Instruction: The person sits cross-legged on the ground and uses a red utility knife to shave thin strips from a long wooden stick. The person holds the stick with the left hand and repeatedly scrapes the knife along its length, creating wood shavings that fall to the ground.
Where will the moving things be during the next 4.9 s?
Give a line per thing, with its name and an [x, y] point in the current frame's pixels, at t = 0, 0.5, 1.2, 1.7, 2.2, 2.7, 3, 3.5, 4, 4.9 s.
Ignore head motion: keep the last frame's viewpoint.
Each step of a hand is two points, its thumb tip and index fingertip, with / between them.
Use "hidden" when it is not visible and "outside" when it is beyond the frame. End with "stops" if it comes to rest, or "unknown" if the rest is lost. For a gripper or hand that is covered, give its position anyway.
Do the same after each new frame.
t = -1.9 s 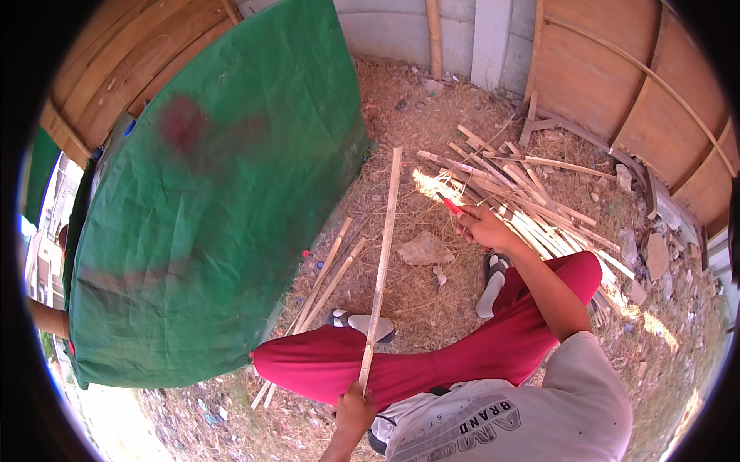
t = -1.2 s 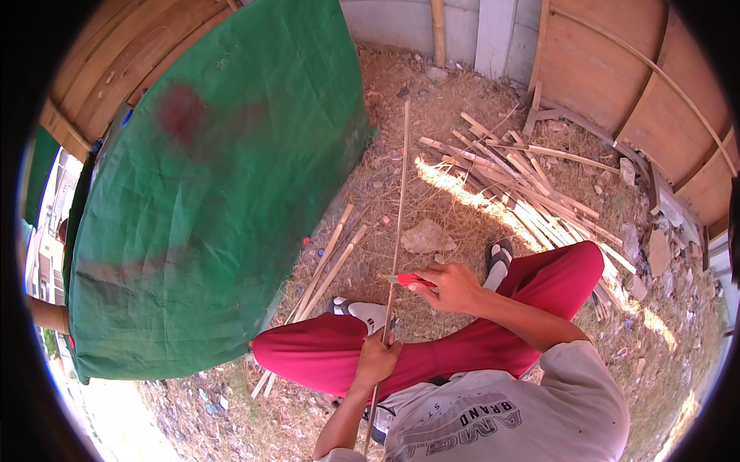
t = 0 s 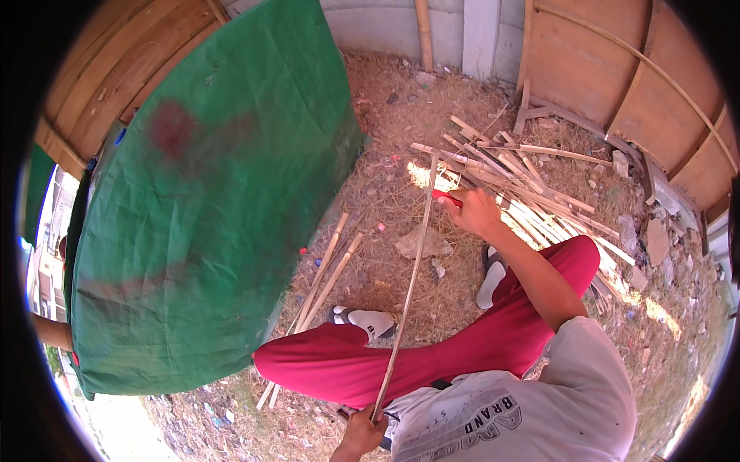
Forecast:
long flat bamboo stick: [409, 296] [386, 309] [385, 293] [381, 289] [392, 278] [395, 273] [398, 278] [404, 292] [415, 296] [417, 307]
red utility knife: [449, 199] [469, 184] [455, 233] [442, 244] [415, 278] [416, 280] [419, 284] [425, 271] [441, 240] [466, 204]
left hand: [386, 417]/[376, 419] [358, 433]/[364, 425] [388, 392]/[374, 399] [393, 372]/[381, 380] [400, 341]/[389, 346] [395, 339]/[388, 340] [399, 341]/[394, 343] [405, 349]/[399, 349] [409, 371]/[400, 373] [370, 426]/[370, 421]
right hand: [443, 201]/[449, 198] [464, 184]/[475, 186] [452, 225]/[440, 230] [442, 249]/[432, 250] [416, 282]/[414, 271] [412, 287]/[414, 274] [415, 292]/[418, 279] [419, 277]/[422, 265] [435, 245]/[441, 239] [460, 206]/[465, 205]

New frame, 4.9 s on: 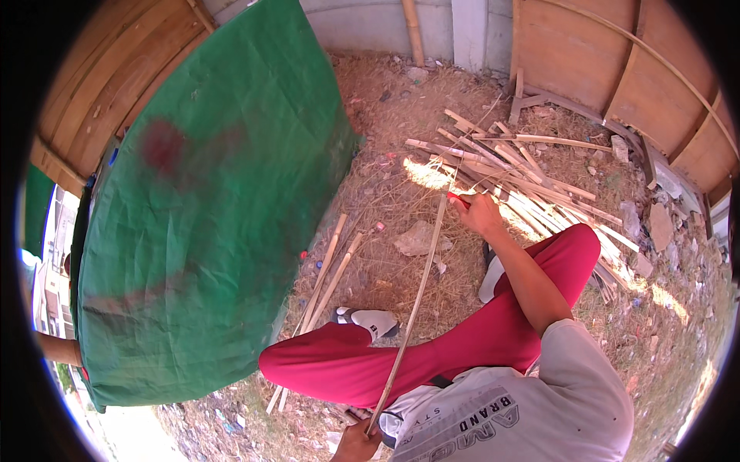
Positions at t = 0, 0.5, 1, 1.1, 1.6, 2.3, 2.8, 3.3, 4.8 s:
long flat bamboo stick: [416, 306] [372, 310] [378, 278] [380, 271] [403, 257] [404, 265] [397, 275] [384, 278] [382, 284]
red utility knife: [459, 200] [455, 205] [441, 219] [431, 237] [424, 248] [422, 250] [417, 265] [413, 279] [404, 287]
left hand: [375, 427]/[375, 422] [361, 431]/[356, 423] [383, 371]/[369, 364] [392, 361]/[376, 354] [411, 348]/[390, 324] [407, 344]/[393, 320] [400, 334]/[391, 338] [410, 332]/[390, 342] [398, 362]/[384, 374]
right hand: [453, 202]/[459, 200] [451, 209]/[459, 200] [432, 223]/[441, 215] [423, 242]/[429, 235] [416, 252]/[415, 245] [414, 254]/[412, 248] [410, 270]/[408, 258] [408, 286]/[412, 279] [400, 295]/[403, 283]

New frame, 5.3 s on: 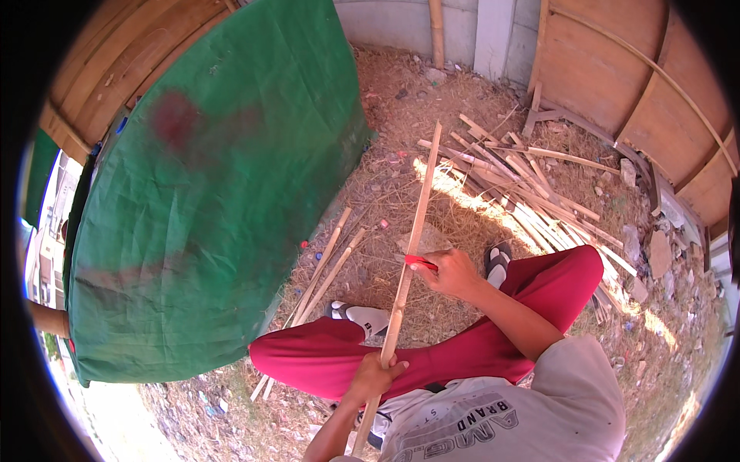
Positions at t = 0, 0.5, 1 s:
red utility knife: [421, 263] [419, 271] [412, 289]
right hand: [415, 268]/[421, 262] [413, 277]/[421, 271] [407, 297]/[411, 287]

